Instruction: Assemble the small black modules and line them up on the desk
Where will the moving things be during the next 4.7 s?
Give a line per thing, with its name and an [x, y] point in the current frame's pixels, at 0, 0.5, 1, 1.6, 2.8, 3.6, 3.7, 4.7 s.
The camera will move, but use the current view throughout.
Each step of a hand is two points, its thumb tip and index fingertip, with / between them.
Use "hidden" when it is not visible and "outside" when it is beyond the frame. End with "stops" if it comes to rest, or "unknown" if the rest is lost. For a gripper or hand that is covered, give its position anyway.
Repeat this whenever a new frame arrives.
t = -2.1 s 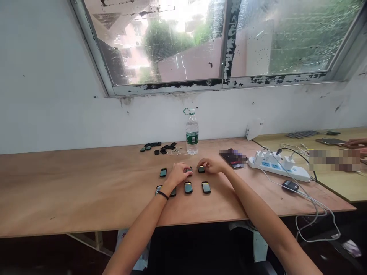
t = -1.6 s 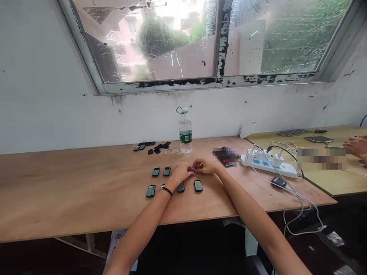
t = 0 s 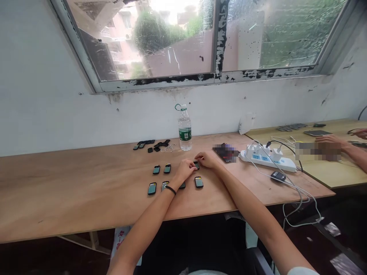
small black module: [165, 186] [165, 186] [165, 186] [165, 186] [165, 186] [161, 193] stops
left hand: [196, 168]/[196, 169] [158, 187]/[155, 189] [152, 194]/[153, 192] [151, 195]/[152, 194] [154, 195]/[153, 193] [163, 195]/[162, 194] [165, 197]/[165, 196] [164, 198]/[165, 196]
right hand: [199, 160]/[195, 160] [187, 159]/[183, 162] [158, 186]/[156, 189] [157, 188]/[152, 186] [157, 180]/[155, 182] [171, 192]/[167, 188] [170, 194]/[168, 188] [166, 188]/[161, 190]

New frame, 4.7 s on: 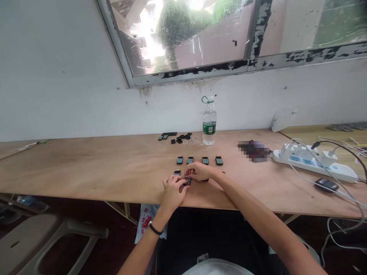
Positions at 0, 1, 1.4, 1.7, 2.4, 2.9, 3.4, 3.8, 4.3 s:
small black module: [187, 181] [188, 177] [188, 176] [191, 173] stops
left hand: [187, 185]/[188, 183] [187, 184]/[189, 185] [186, 184]/[189, 182] [199, 183]/[201, 180] [203, 181]/[204, 182] [205, 181]/[207, 180] [211, 182]/[210, 182] [224, 185]/[224, 184] [221, 185]/[223, 187]
right hand: [189, 176]/[185, 178] [194, 165]/[192, 167] [206, 167]/[202, 169] [211, 177]/[203, 175] [208, 178]/[206, 174] [207, 168]/[204, 169] [222, 169]/[215, 170] [225, 180]/[222, 176] [225, 184]/[223, 175]

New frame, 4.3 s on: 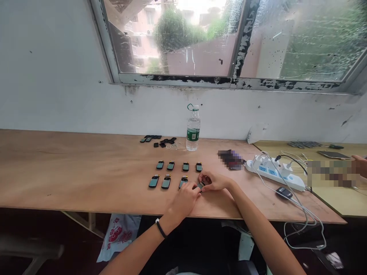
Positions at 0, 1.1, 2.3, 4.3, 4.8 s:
left hand: [198, 193]/[200, 195] [198, 191]/[201, 194] [172, 164]/[174, 163] [158, 168]/[158, 167] [163, 169]/[156, 169]
right hand: [202, 192]/[201, 183] [199, 174]/[199, 175] [205, 166]/[204, 169] [158, 162]/[162, 164] unknown

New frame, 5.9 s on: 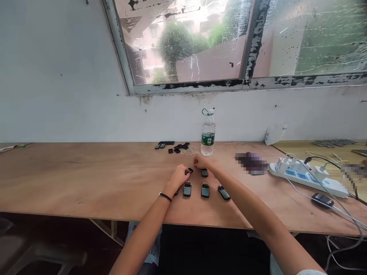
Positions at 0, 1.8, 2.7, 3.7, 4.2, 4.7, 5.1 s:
left hand: [188, 174]/[190, 173] [192, 176]/[190, 174] [210, 174]/[204, 174] [205, 174]/[203, 175] [205, 174]/[205, 172] [221, 171]/[220, 174] [221, 174]/[221, 174]

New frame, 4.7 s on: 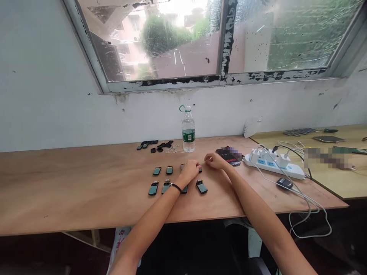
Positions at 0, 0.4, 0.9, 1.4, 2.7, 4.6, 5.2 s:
left hand: [200, 167]/[199, 170] [201, 170]/[201, 170] [201, 170]/[201, 170] [191, 162]/[191, 164] [154, 195]/[153, 198] [171, 195]/[167, 192] [167, 194]/[167, 195]
right hand: [208, 162]/[205, 162] [201, 162]/[201, 162] [200, 163]/[202, 167] [202, 162]/[198, 161] unknown

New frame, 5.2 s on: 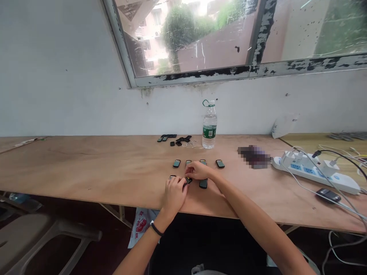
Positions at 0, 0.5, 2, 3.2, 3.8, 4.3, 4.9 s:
left hand: [186, 185]/[186, 185] [189, 186]/[186, 184] [204, 183]/[205, 183] [206, 185]/[203, 186] [230, 190]/[226, 190] [222, 186]/[225, 189] [221, 185]/[223, 188]
right hand: [187, 176]/[187, 177] [189, 173]/[192, 177] [207, 173]/[205, 174] [223, 177]/[217, 177] [227, 176]/[224, 176] [225, 174]/[222, 173] [220, 177]/[222, 179]

